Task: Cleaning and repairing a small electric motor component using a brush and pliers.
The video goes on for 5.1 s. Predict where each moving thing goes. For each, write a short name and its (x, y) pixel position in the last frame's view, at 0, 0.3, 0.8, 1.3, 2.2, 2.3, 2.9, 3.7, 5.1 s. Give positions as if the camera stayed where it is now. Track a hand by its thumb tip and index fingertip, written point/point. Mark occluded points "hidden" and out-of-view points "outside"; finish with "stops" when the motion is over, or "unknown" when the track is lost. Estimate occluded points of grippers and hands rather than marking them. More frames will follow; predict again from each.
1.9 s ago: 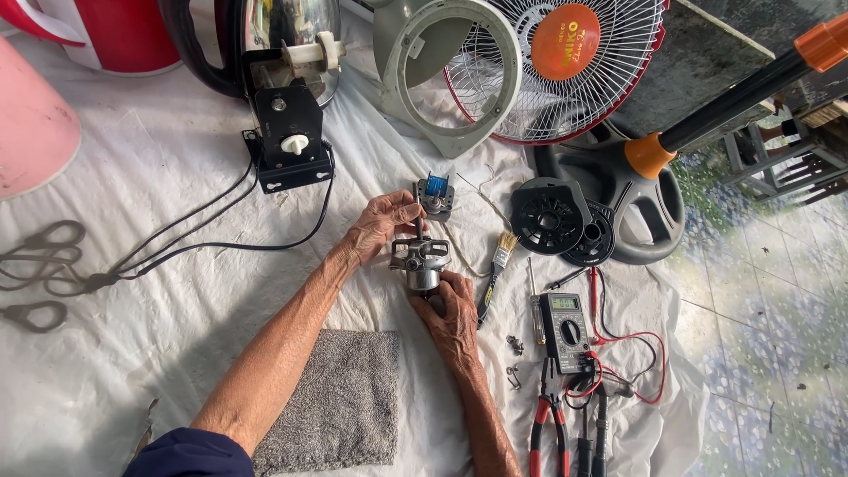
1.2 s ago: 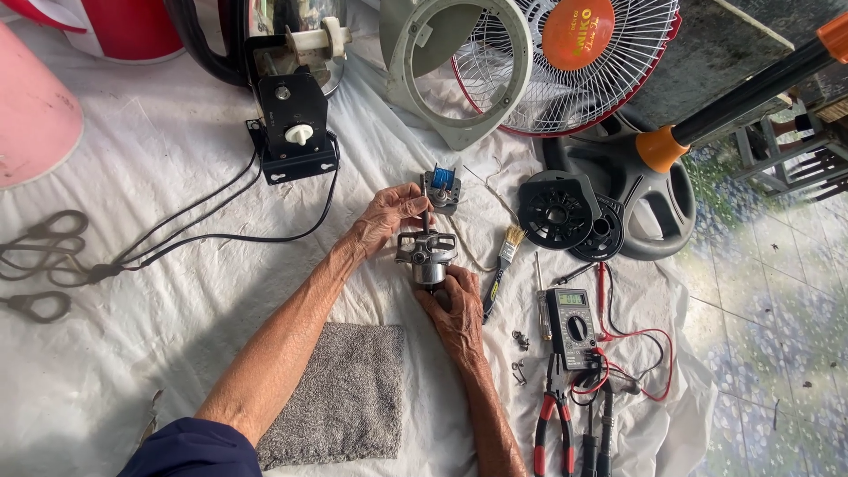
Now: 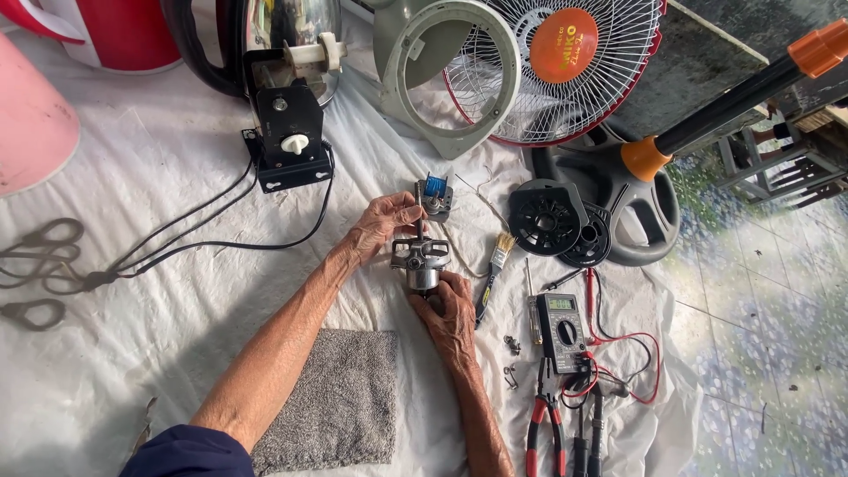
left hand: (422, 207)/(418, 211) (421, 207)/(417, 212) (419, 210)/(413, 214) (419, 209)/(414, 213) (419, 207)/(418, 211) (419, 206)/(418, 210) (420, 206)/(424, 182) (416, 203)/(419, 179) (417, 202)/(418, 204)

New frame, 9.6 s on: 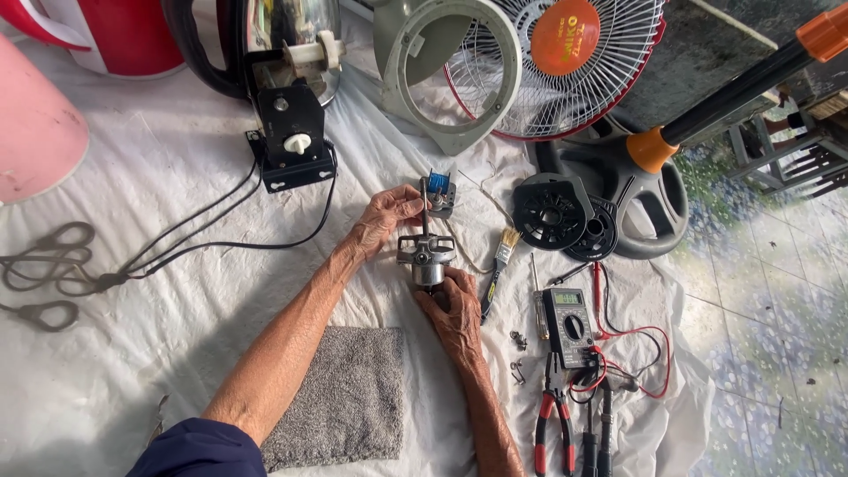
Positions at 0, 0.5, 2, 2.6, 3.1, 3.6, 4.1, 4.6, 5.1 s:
metal motor rotor with shaft and end bracket: (427, 257) (428, 255) (429, 258) (428, 257) (429, 254) (429, 257) (429, 256) (439, 253) (481, 236)
right hand: (412, 295)/(430, 298) (413, 295)/(431, 297) (424, 292)/(437, 293) (419, 291)/(435, 289) (421, 291)/(436, 289) (419, 292)/(437, 293) (420, 293)/(436, 292) (441, 287)/(451, 286) (515, 238)/(521, 238)

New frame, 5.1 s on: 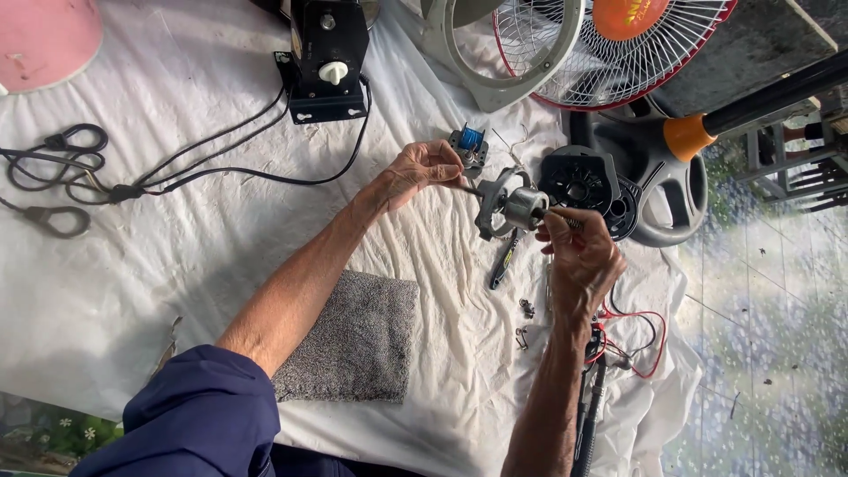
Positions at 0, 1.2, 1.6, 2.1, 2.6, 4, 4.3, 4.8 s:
metal motor rotor with shaft and end bracket: (513, 205) (487, 188) (488, 189) (486, 183) (480, 170) (485, 183) stops
red and black handled pliers: (554, 373) (554, 373) (554, 373) (554, 373) (554, 373) (542, 245) (500, 251) (531, 220)
left hand: (458, 168)/(459, 164) (465, 196)/(495, 153) (459, 188)/(489, 156) (460, 195)/(489, 149) (451, 184)/(480, 142) (455, 190)/(484, 149) stops
right hand: (552, 212)/(557, 213) (500, 155)/(521, 165) (502, 162)/(507, 159) (553, 235)/(562, 215) (580, 351)/(589, 339) (519, 283)/(559, 245) (490, 292)/(519, 248) (516, 251)/(546, 225)

